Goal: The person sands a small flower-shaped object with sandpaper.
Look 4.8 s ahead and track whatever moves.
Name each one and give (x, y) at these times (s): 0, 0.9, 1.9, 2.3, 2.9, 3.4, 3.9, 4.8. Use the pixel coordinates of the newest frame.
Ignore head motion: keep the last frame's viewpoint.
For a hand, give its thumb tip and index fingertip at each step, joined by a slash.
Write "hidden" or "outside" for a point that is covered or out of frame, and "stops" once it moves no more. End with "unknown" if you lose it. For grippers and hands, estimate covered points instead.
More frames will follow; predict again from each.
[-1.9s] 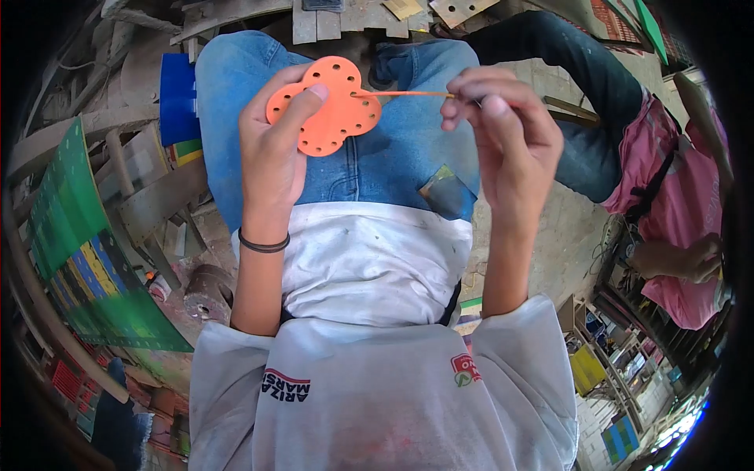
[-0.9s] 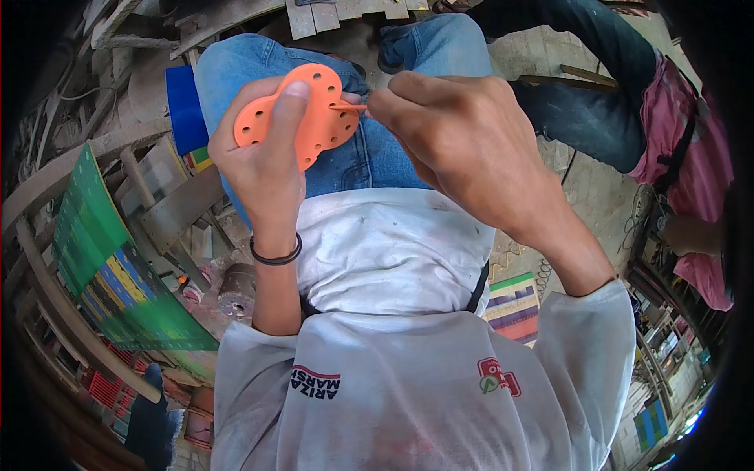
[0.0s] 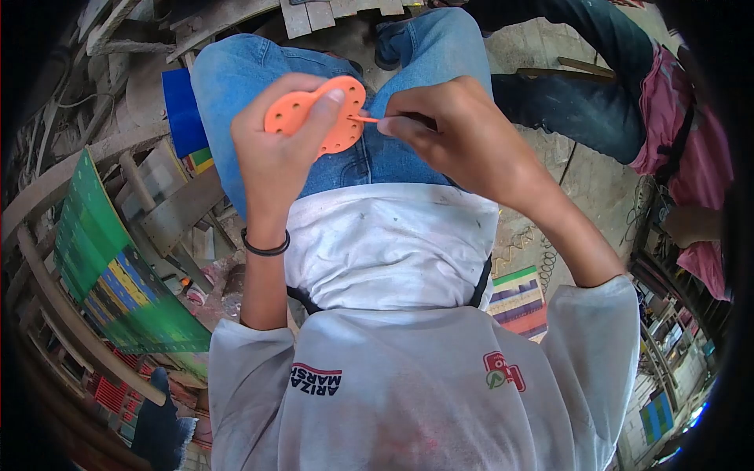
orange flower-shaped piece with holes and cord: (317, 117) (304, 119) (318, 125) (324, 124) (282, 133) (289, 114) (296, 112) (320, 110)
left hand: (332, 92)/(329, 92) (295, 85)/(300, 101) (324, 98)/(315, 108) (329, 101)/(322, 108) (262, 110)/(269, 109) (255, 90)/(270, 93) (259, 86)/(274, 88) (301, 87)/(326, 74)
right hand: (397, 127)/(392, 119) (433, 154)/(393, 128) (385, 143)/(399, 172) (386, 148)/(396, 161) (435, 164)/(438, 152) (449, 147)/(450, 120) (468, 130)/(472, 120) (436, 98)/(427, 42)

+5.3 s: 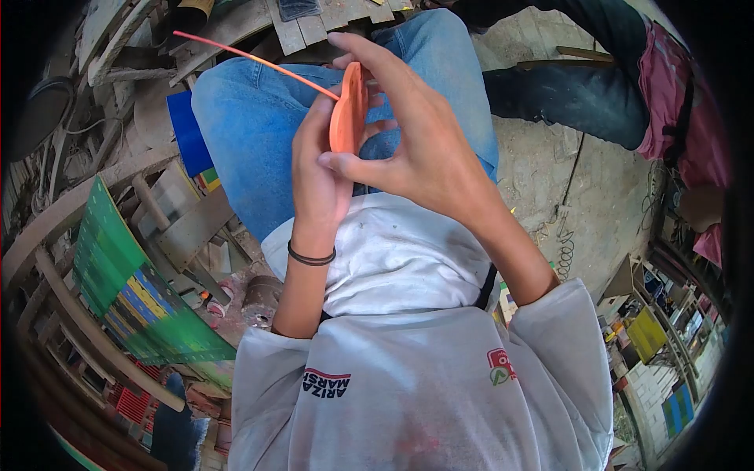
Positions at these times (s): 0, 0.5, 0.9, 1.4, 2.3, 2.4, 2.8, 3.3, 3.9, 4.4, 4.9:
orange flower-shaped piece with holes and cord: (348, 113) (333, 121) (319, 118) (318, 117) (317, 126) (315, 130) (311, 138) (304, 142) (306, 148) (293, 148) (291, 147)
folded sandpaper: (441, 181) (453, 183) (459, 184) (434, 108) (335, 117) (334, 119) (335, 116) (318, 146) (325, 124) (320, 127) (318, 127)
left hand: (322, 106)/(354, 77) (266, 105)/(344, 67) (262, 107)/(330, 68) (273, 103)/(318, 67) (257, 110)/(308, 77) (260, 111)/(312, 79) (252, 123)/(313, 87) (256, 126)/(312, 97) (251, 127)/(305, 100) (234, 135)/(291, 100) (229, 139)/(284, 102)
right hand: (335, 160)/(340, 40) (374, 145)/(373, 52) (459, 193)/(462, 153) (432, 98)/(425, 84) (346, 138)/(312, 115) (341, 142)/(306, 121) (342, 146)/(299, 131) (326, 168)/(282, 156) (331, 147)/(290, 127) (324, 152)/(287, 131) (325, 151)/(288, 134)

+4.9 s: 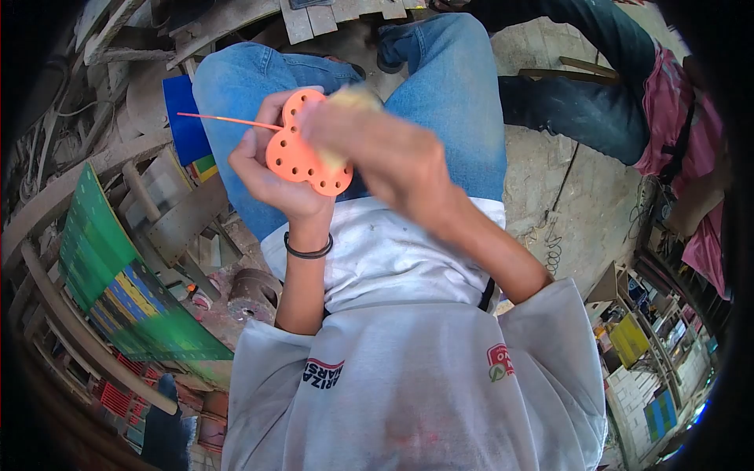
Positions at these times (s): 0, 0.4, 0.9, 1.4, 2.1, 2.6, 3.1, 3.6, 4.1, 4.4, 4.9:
orange flower-shaped piece with holes and cord: (309, 142) (306, 142) (303, 141) (296, 144) (285, 139) (280, 140) (276, 136) (271, 138) (270, 134) (271, 129) (278, 126)
folded sandpaper: (343, 125) (337, 145) (341, 150) (339, 151) (347, 128) (346, 134) (344, 145) (347, 148) (350, 153) (358, 125) (374, 96)
left hand: (241, 129)/(304, 94) (234, 134)/(299, 100) (227, 136)/(290, 97) (219, 140)/(285, 95) (201, 141)/(262, 88) (195, 145)/(255, 92) (194, 139)/(254, 88) (195, 140)/(249, 93) (201, 134)/(239, 95) (207, 126)/(235, 94) (210, 125)/(246, 90)
right hand: (347, 151)/(312, 130) (343, 165)/(309, 144) (351, 174)/(318, 149) (347, 172)/(313, 151) (358, 150)/(318, 126) (354, 159)/(318, 139) (359, 152)/(322, 133) (359, 171)/(319, 145) (364, 167)/(318, 155) (370, 153)/(323, 140) (392, 114)/(349, 93)

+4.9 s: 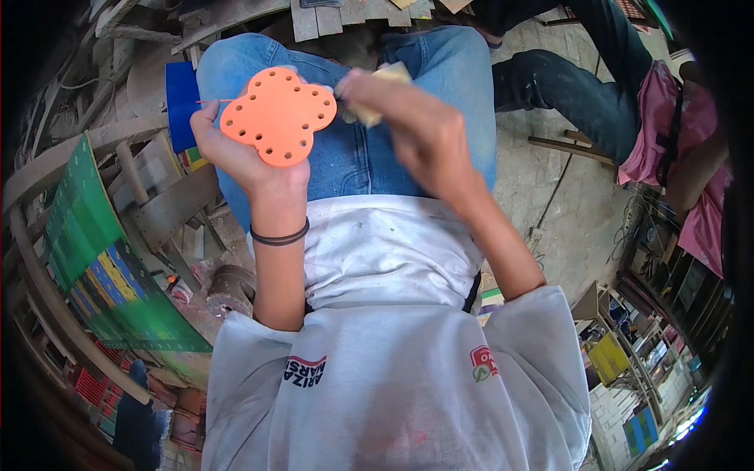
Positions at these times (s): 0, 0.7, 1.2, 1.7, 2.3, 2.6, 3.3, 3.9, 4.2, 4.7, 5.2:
orange flower-shaped piece with holes and cord: (278, 115) (275, 101) (271, 101) (259, 109) (257, 121) (263, 122) (260, 120) (261, 120) (261, 121) (267, 119) (272, 114)
folded sandpaper: (376, 94) (352, 118) (345, 133) (342, 133) (340, 166) (343, 136) (332, 143) (337, 138) (331, 166) (333, 170) (337, 146)
left hand: (213, 107)/(252, 77) (231, 82)/(279, 61) (225, 77)/(260, 58) (207, 95)/(233, 65) (211, 114)/(222, 76) (210, 119)/(223, 78) (211, 112)/(231, 80) (220, 109)/(229, 79) (206, 105)/(222, 81) (219, 105)/(238, 83) (226, 90)/(245, 78)
right hand: (391, 113)/(353, 88) (363, 145)/(321, 125) (358, 158)/(315, 140) (353, 165)/(315, 139) (345, 183)/(310, 158) (347, 171)/(311, 145) (338, 160)/(306, 136) (338, 162)/(306, 129) (335, 175)/(301, 152) (335, 189)/(298, 166) (350, 164)/(309, 141)

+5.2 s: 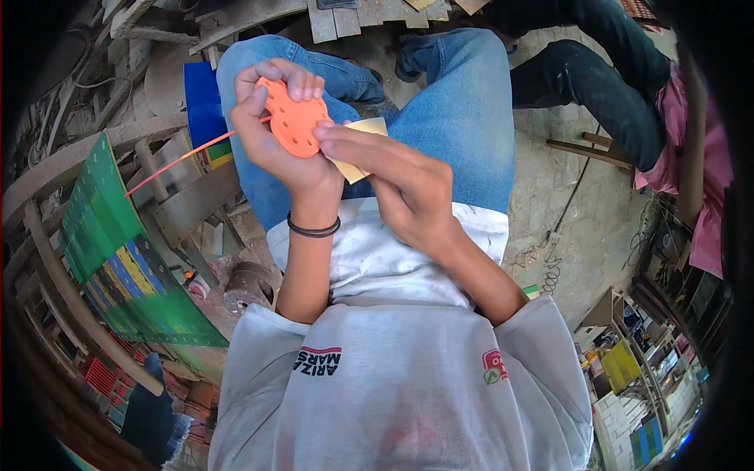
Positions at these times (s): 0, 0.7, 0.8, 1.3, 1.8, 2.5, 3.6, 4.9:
orange flower-shaped piece with holes and cord: (295, 117) (300, 112) (298, 112) (300, 113) (326, 118) (326, 112) (326, 138) (323, 125)
folded sandpaper: (358, 150) (346, 145) (342, 157) (345, 128) (381, 113) (354, 147) (361, 119) (371, 115)
left hand: (249, 93)/(267, 81) (259, 89)/(279, 75) (261, 92)/(283, 80) (266, 83)/(290, 73) (298, 65)/(322, 55) (313, 71)/(332, 71) (287, 70)/(328, 67) (298, 62)/(326, 68)
right hand: (371, 167)/(331, 144) (346, 172)/(314, 146) (342, 179)/(311, 153) (348, 154)/(319, 127) (380, 135)/(349, 108) (363, 152)/(326, 130) (369, 130)/(329, 105) (379, 129)/(346, 102)

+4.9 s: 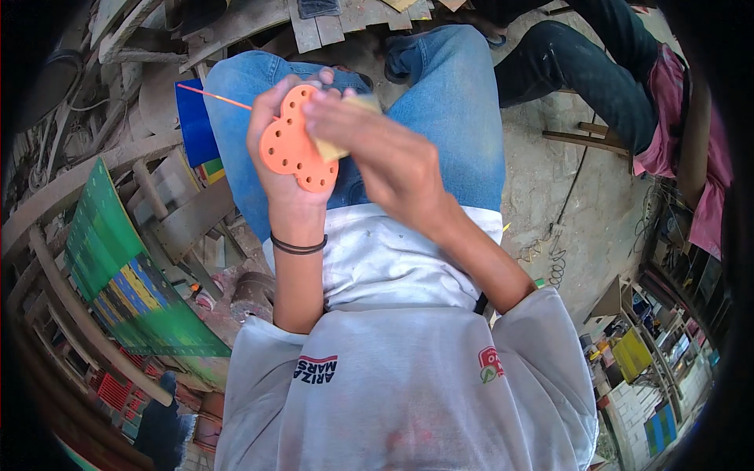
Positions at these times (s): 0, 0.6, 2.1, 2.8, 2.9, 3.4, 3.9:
orange flower-shaped piece with holes and cord: (300, 139) (287, 133) (336, 115) (339, 125) (336, 127) (319, 122) (309, 126)
folded sandpaper: (345, 126) (323, 150) (405, 107) (392, 99) (394, 109) (354, 140) (344, 139)
left hand: (271, 80)/(298, 84) (257, 83)/(290, 82) (296, 124)/(347, 66) (280, 115)/(335, 62) (278, 109)/(339, 64) (258, 111)/(315, 76) (251, 112)/(301, 81)
right hand: (355, 138)/(318, 116) (328, 170)/(294, 143) (409, 117)/(417, 47) (387, 117)/(364, 85) (386, 125)/(364, 94) (365, 147)/(323, 123) (350, 153)/(319, 126)

